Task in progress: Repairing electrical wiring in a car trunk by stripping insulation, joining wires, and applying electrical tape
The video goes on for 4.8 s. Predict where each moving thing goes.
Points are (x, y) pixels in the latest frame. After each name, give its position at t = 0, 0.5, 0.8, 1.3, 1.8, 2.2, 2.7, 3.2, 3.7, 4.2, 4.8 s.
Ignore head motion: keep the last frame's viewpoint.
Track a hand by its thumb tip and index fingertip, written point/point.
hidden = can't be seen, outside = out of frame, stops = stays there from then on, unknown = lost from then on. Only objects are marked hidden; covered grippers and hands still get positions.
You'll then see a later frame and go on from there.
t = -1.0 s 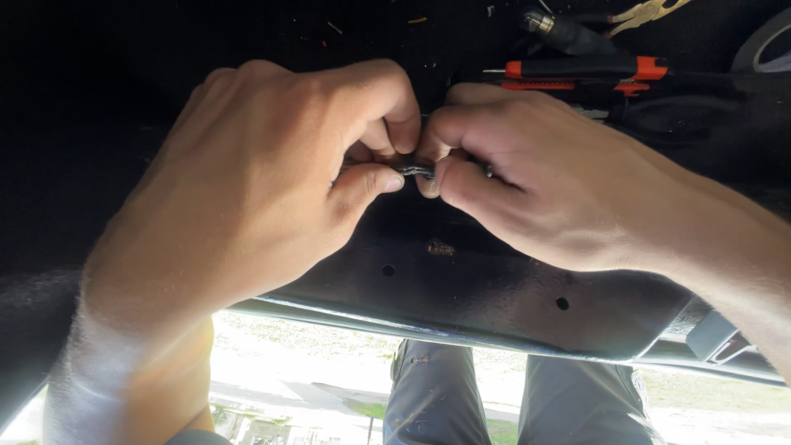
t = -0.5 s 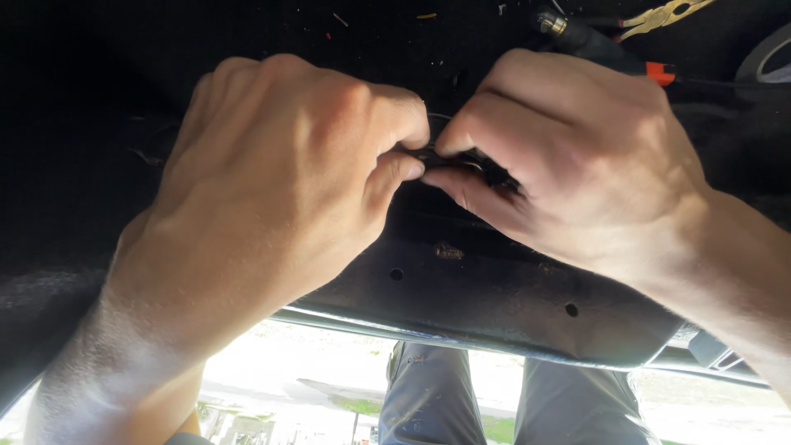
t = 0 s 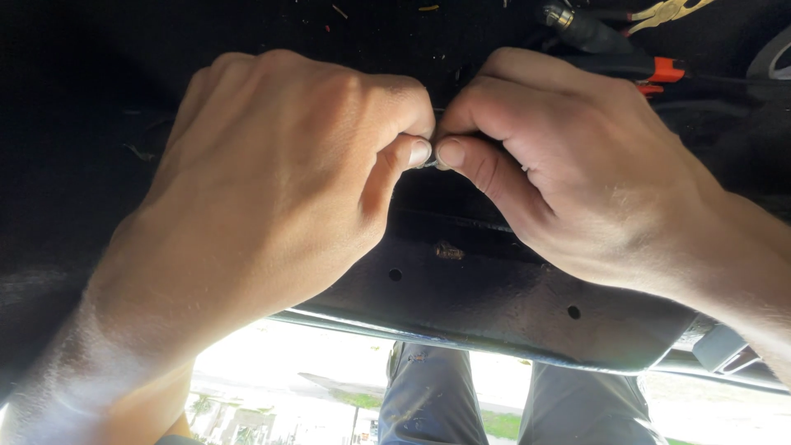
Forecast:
orange spliced wires: hidden hidden hidden hidden (379, 154) (382, 162) (391, 164) (399, 165) (411, 170) (413, 200) (429, 168)
piece of black electrical tape: (431, 156) (439, 154) (417, 153) (435, 145) (412, 146) (380, 91) (394, 76) (408, 62) hidden hidden (402, 163)
small black connector with wire stubs: hidden hidden hidden hidden hidden hidden (498, 141) (506, 149) hidden hidden (578, 25)
left hand: (407, 140)/(368, 176) (404, 172)/(389, 135) (404, 153)/(382, 155) (413, 151)/(400, 167) (398, 120)/(388, 166) (391, 127)/(407, 123) (477, 115)/(449, 162) (385, 32)/(398, 45) (442, 56)/(393, 86) (426, 140)/(378, 150) (452, 162)/(381, 146)
right hand: (442, 145)/(455, 150) (454, 132)/(463, 127) (457, 145)/(446, 101) (462, 142)/(471, 132) (442, 157)/(458, 139) (443, 174)/(424, 150) (463, 173)/(450, 157) (460, 187)/(461, 164) (473, 166)/(468, 177) (472, 171)/(479, 189) (566, 52)/(543, 32)

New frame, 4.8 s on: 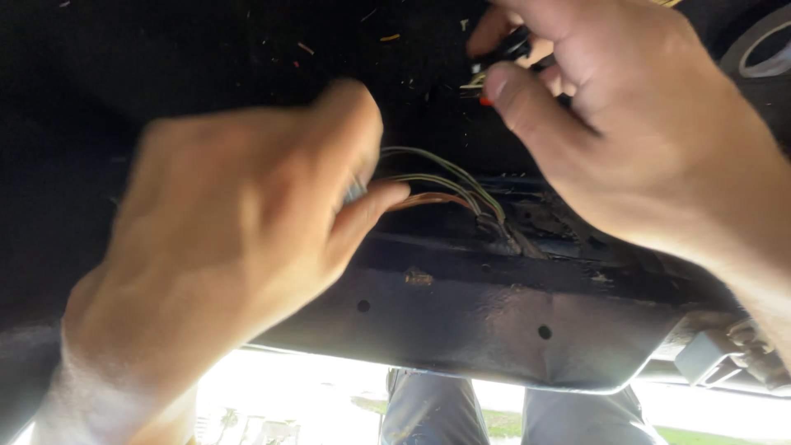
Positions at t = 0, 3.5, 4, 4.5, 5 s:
right hand: (499, 78)/(475, 60) (633, 234)/(675, 115) (623, 346)/(627, 307) (613, 362)/(607, 322) (464, 305)/(436, 233)

